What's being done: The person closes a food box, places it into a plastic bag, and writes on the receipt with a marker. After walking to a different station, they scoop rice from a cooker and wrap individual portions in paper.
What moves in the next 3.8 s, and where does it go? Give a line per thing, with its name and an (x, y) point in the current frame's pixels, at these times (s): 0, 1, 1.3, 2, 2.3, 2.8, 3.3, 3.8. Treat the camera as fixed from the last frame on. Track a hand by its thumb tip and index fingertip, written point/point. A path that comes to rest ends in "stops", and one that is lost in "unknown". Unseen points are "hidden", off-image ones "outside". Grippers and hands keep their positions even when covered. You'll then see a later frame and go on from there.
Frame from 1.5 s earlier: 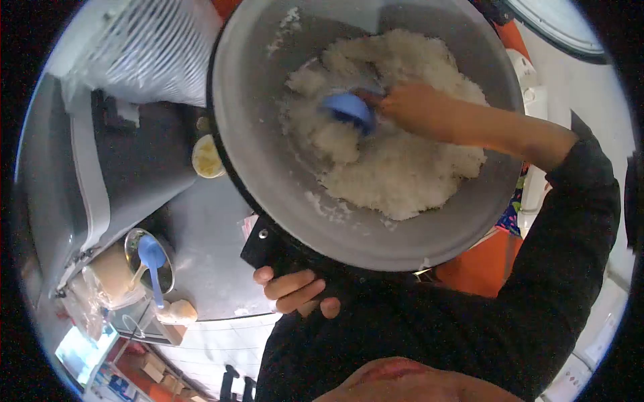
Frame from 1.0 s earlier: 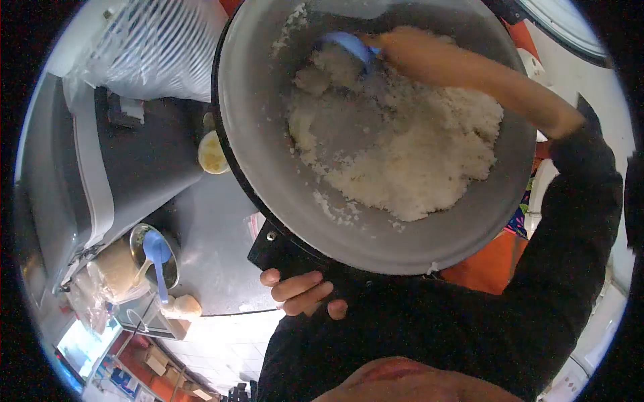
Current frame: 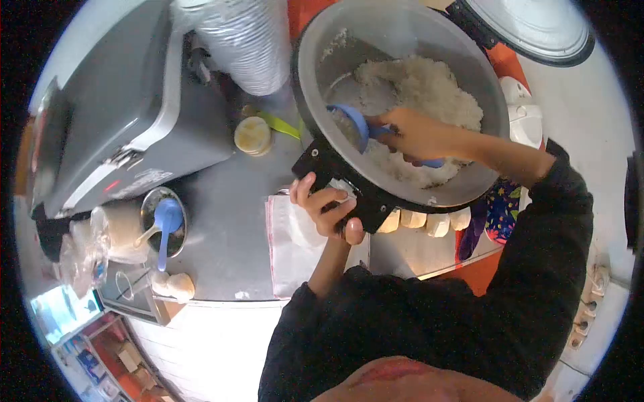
blue plastic rice scoop: (360, 129) (315, 255) (320, 255) (422, 163) (352, 150) (352, 150) (352, 150) hidden
white paper wrapper with rice portion: (310, 246) (310, 246) (310, 246) (310, 246) (310, 246) (289, 258) stops
left hand: (356, 222)/(353, 203) (301, 278)/(284, 247) (301, 280)/(282, 247) (265, 265)/(251, 251) (240, 266)/(224, 255) (263, 232)/(264, 222) (284, 231)/(280, 223) (285, 266)/(283, 244)
right hand: (384, 147)/(369, 133) (345, 261)/(329, 250) (349, 261)/(323, 257) (449, 154)/(456, 131) (305, 227)/(299, 218) (318, 212)/(316, 202) (320, 231)/(316, 222) (317, 249)/(314, 234)

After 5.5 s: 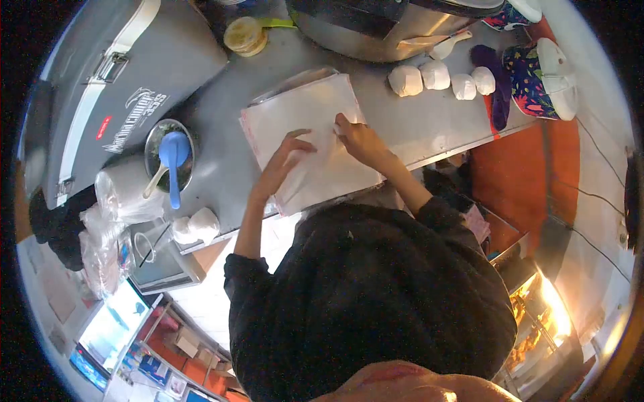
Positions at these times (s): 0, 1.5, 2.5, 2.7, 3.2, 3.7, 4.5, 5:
white paper wrapper with rice portion: (324, 156) (315, 156) (333, 153) (364, 153) (411, 145) (408, 113) (414, 115) (414, 115)
paper-wrapped rice ball: (464, 86) (464, 86) (464, 86) (464, 86) (464, 86) (457, 65) stops
left hand: (313, 171)/(313, 145) (289, 160)/(287, 154) (328, 146)/(319, 138) (365, 150)/(355, 132) (426, 146)/(412, 131) (422, 112)/(388, 101) (375, 37)/(319, 16) (387, 10)/(379, 1)
right hand: (340, 135)/(339, 120) (338, 138)/(327, 131) (352, 152)/(349, 141) (394, 144)/(379, 139) (429, 128)/(419, 112) (464, 73)/(466, 50) outside outside

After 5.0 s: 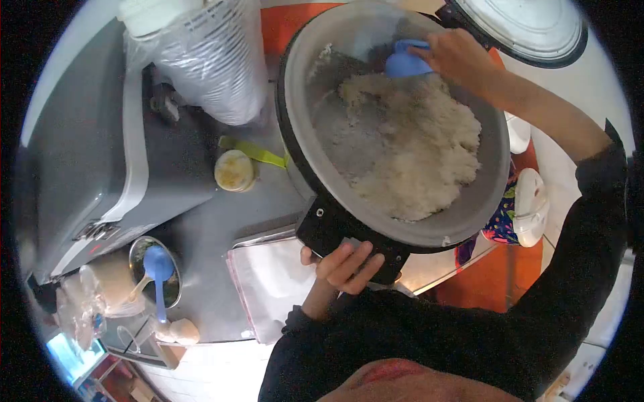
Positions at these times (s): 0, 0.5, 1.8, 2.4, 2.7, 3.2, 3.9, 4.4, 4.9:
blue plastic rice scoop: (408, 61) (396, 131) (375, 169) (463, 251) (308, 295) (292, 301) (456, 174) hidden hidden
white paper wrapper with rice portion: (274, 284) (274, 284) (274, 284) (274, 284) (274, 284) (274, 284) (274, 284) (274, 284) (293, 294)
left hand: (386, 265)/(383, 264) (400, 263)/(384, 257) (400, 285)/(387, 274) (316, 308)/(292, 287) (285, 323)/(257, 299) (286, 327)/(258, 298) (254, 329)/(229, 312) (245, 318)/(231, 303) (279, 268)/(277, 259)
right hand: (431, 61)/(401, 53) (439, 125)/(409, 117) (416, 183)/(387, 153) (467, 336)/(443, 295) (329, 328)/(320, 311) (325, 295)/(297, 305) (467, 272)/(483, 251) (311, 250)/(309, 242) (323, 257)/(320, 252)

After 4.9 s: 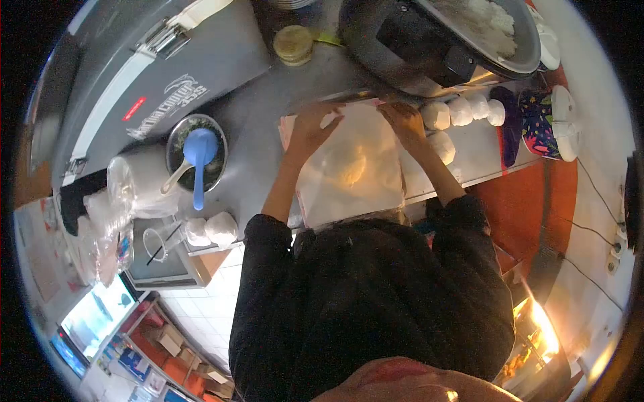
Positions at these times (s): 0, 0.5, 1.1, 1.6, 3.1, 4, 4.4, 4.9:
white paper wrapper with rice portion: (349, 164) (349, 162) (348, 169) (347, 181) (347, 167) (349, 177) (346, 164) (355, 167)
left hand: (340, 119)/(340, 108) (350, 124)/(350, 113) (338, 154)/(338, 136) (359, 167)/(373, 148) (327, 167)/(318, 152) (322, 183)/(326, 173) (331, 162)/(327, 155) (350, 158)/(337, 149)
right hand: (384, 112)/(382, 105) (395, 131)/(388, 121) (384, 137)/(385, 125) (395, 184)/(387, 177) (373, 153)/(377, 138) (382, 173)/(368, 165) (367, 162)/(362, 150) (372, 175)/(370, 163)

